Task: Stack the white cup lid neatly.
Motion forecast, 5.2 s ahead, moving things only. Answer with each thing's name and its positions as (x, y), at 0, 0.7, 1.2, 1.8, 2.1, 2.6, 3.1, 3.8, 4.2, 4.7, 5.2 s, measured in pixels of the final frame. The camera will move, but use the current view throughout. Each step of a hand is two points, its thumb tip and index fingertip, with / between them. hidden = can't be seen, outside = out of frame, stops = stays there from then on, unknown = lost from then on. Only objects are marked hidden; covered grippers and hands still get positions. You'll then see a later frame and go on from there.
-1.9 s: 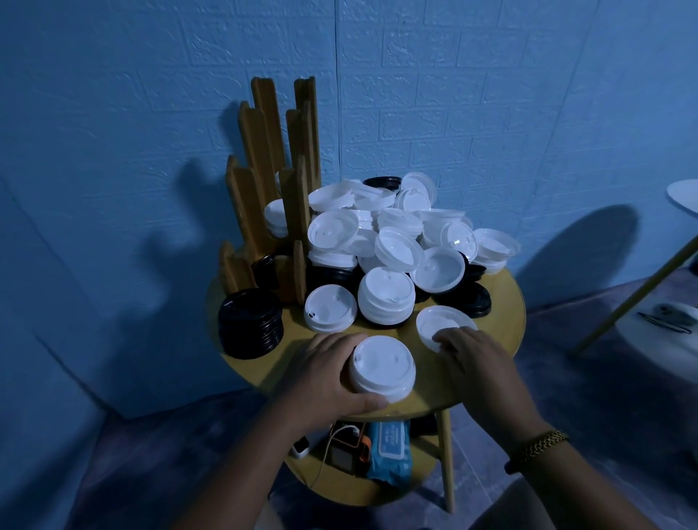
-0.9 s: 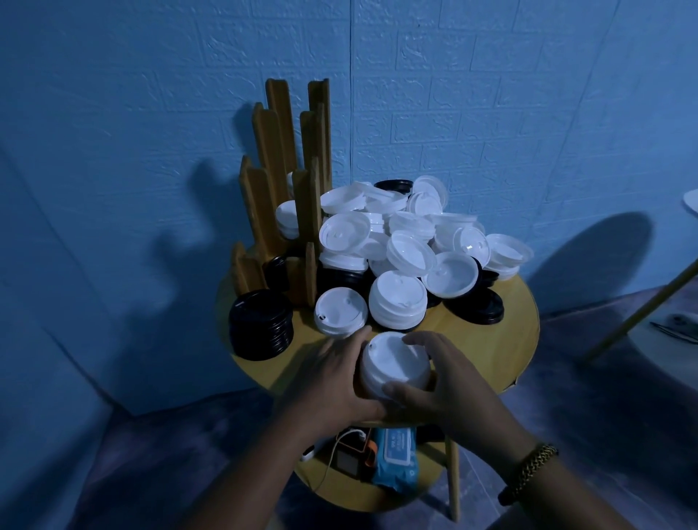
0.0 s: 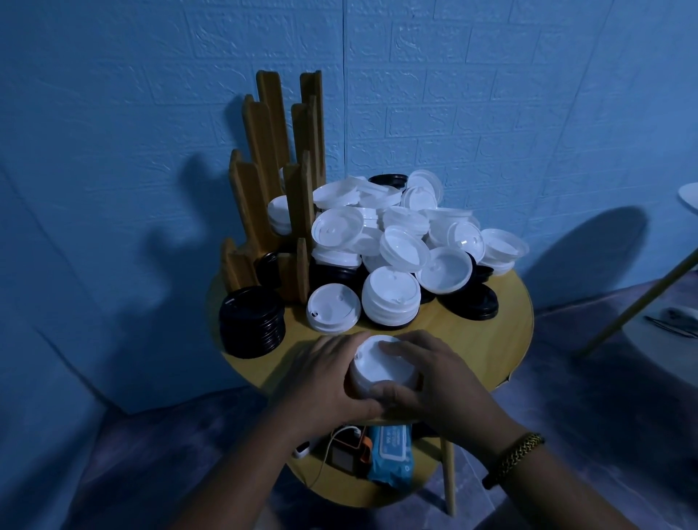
stack of white cup lids: (383, 369) (346, 368) (330, 372) (332, 372) (334, 375) (381, 377) (380, 376) (399, 364) (398, 358) (398, 360) (398, 364)
white cup lid: (334, 307) (334, 307) (318, 305) (319, 308) (351, 356) (383, 367) (380, 367) hidden hidden hidden hidden
white cup lid: (404, 249) (404, 249) (404, 249) (404, 249) (404, 249) (404, 249) (404, 249) (404, 249) (404, 249) (406, 249) (438, 254)
left hand: (383, 400)/(375, 326) (348, 401)/(337, 326) (331, 403)/(309, 365) (337, 406)/(321, 335) (347, 410)/(327, 336) (387, 410)/(360, 326) (383, 413)/(357, 324) (406, 392)/(387, 332) (407, 391)/(383, 328) (406, 395)/(385, 329) (410, 401)/(387, 335)
right hand: (375, 389)/(377, 342) (360, 347)/(353, 333) (319, 313)/(320, 312) (328, 303)/(339, 320) (353, 368)/(358, 369) (368, 402)/(381, 361) (362, 391)/(377, 342) (400, 296)/(400, 286) (402, 264)/(395, 271) (408, 256)/(412, 247) (463, 267)/(454, 253)

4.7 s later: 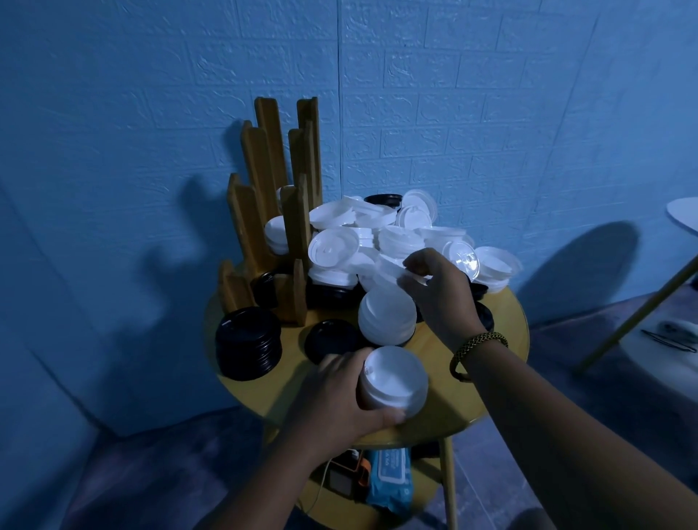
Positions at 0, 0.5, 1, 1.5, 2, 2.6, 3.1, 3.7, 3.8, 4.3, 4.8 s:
white cup lid: (401, 269) (432, 275) (402, 371) (395, 375) hidden hidden hidden hidden hidden hidden hidden
white cup lid: hidden (397, 283) (397, 283) (397, 283) (397, 283) (397, 283) (396, 276) (432, 340) (427, 359) (407, 368) (396, 378)
left hand: (402, 418)/(381, 350) (406, 424)/(383, 356) (398, 424)/(381, 357) (396, 426)/(376, 354) (401, 425)/(383, 349) (407, 424)/(386, 341) (402, 403)/(381, 341) (404, 412)/(388, 352) (405, 412)/(385, 351) (407, 422)/(384, 349) (405, 432)/(384, 354)
right hand: (403, 277)/(406, 267) (456, 289)/(447, 274) (433, 361)/(420, 348) (379, 411)/(399, 353) (383, 403)/(388, 342) (392, 385)/(395, 338) (401, 294)/(391, 291) (443, 352)/(433, 317) (433, 363)/(420, 336) (417, 360)/(413, 340) (385, 405)/(400, 348)

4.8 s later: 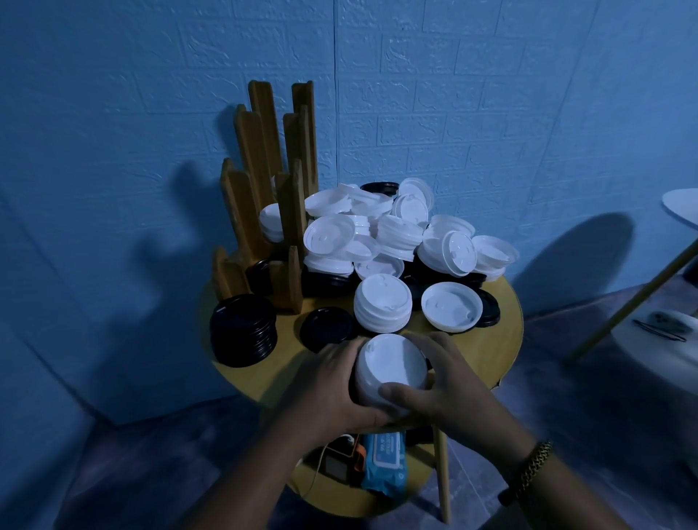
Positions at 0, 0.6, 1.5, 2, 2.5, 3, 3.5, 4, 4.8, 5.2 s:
white cup lid: (452, 306) (452, 306) (445, 310) (448, 306) (460, 284) (396, 346) (391, 349) (389, 356) hidden hidden
left hand: (400, 416)/(379, 340) (396, 418)/(382, 334) (395, 417)/(382, 338) (395, 417)/(382, 338) (396, 417)/(382, 338) (394, 415)/(376, 341) (398, 414)/(377, 336) (396, 407)/(371, 335) (391, 411)/(370, 327) (394, 413)/(380, 330)
right hand: (380, 389)/(395, 334) (380, 393)/(381, 327) (459, 331)/(455, 323) (453, 332)/(450, 312) (477, 302)/(477, 304) (432, 357)/(419, 336) (391, 381)/(419, 335) (375, 387)/(401, 322) (362, 384)/(370, 328) (384, 361)/(388, 315)

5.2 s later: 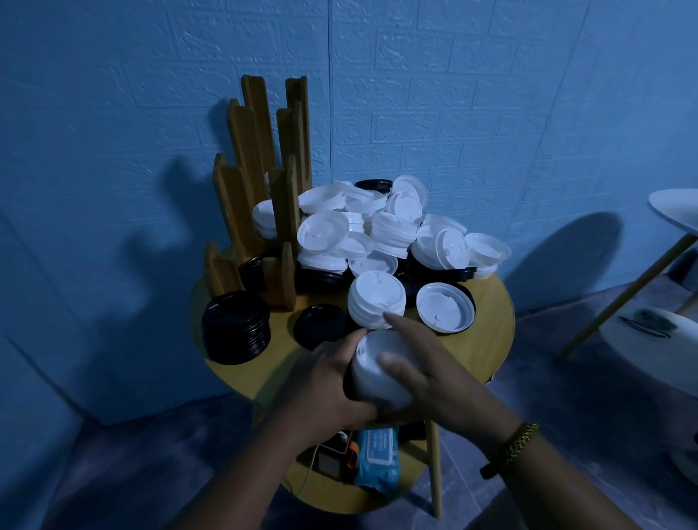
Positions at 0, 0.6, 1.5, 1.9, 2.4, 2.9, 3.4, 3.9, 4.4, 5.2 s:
white cup lid: (444, 307) (443, 302) (398, 343) (388, 352) (385, 352) (385, 352) hidden hidden hidden hidden
left hand: (387, 409)/(373, 327) (393, 389)/(374, 333) (393, 403)/(372, 331) (396, 401)/(369, 327) (387, 406)/(370, 326) (384, 404)/(368, 323) (385, 404)/(370, 325) (388, 404)/(370, 324) (391, 394)/(376, 325) (387, 387)/(365, 320)
right hand: (377, 357)/(381, 312) (444, 332)/(428, 321) (401, 346)/(410, 322) (380, 391)/(394, 323) (377, 377)/(378, 325) (371, 387)/(378, 327) (378, 384)/(385, 326) (381, 386)/(388, 321) (397, 362)/(394, 319) (377, 309)/(383, 265)

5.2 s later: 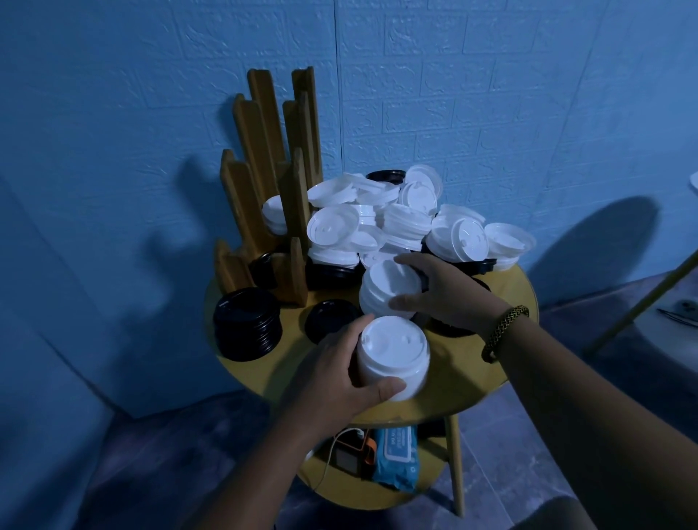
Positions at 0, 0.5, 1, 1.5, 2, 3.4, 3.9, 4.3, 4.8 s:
white cup lid: (392, 283) (408, 320) (395, 341) (388, 343) (392, 345) hidden hidden hidden hidden
white cup lid: hidden (384, 291) (384, 291) (384, 291) (384, 291) (411, 271) (397, 341) (391, 342) (390, 343)
right hand: (389, 304)/(395, 257) (390, 343)/(404, 278) (381, 364)/(406, 298) (372, 362)/(394, 302) (381, 361)/(394, 304) (401, 287)/(419, 243) (380, 372)/(399, 299) (364, 370)/(403, 301) (373, 364)/(397, 308)

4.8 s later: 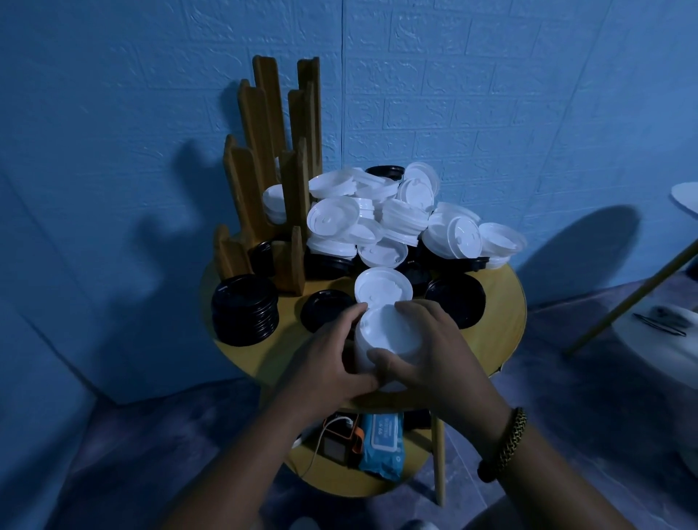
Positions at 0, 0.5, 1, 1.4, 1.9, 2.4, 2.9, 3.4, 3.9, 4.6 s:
white cup lid: (383, 286) (383, 286) (383, 285) (407, 261) (404, 308) (396, 321) (385, 324) (384, 328) hidden hidden
left hand: (390, 377)/(368, 300) (396, 374)/(373, 306) (395, 372)/(374, 305) (394, 370)/(372, 305) (396, 370)/(372, 305) (395, 371)/(373, 306) (386, 365)/(365, 304) (392, 366)/(357, 291) (393, 368)/(359, 289) (395, 374)/(370, 298)
right hand: (370, 351)/(395, 299) (425, 294)/(409, 292) (402, 303)/(398, 301) (413, 287)/(420, 288) (426, 323)/(416, 282) (409, 347)/(408, 311) (361, 346)/(408, 288) (368, 337)/(397, 292) (358, 338)/(394, 295) (427, 294)/(409, 289)

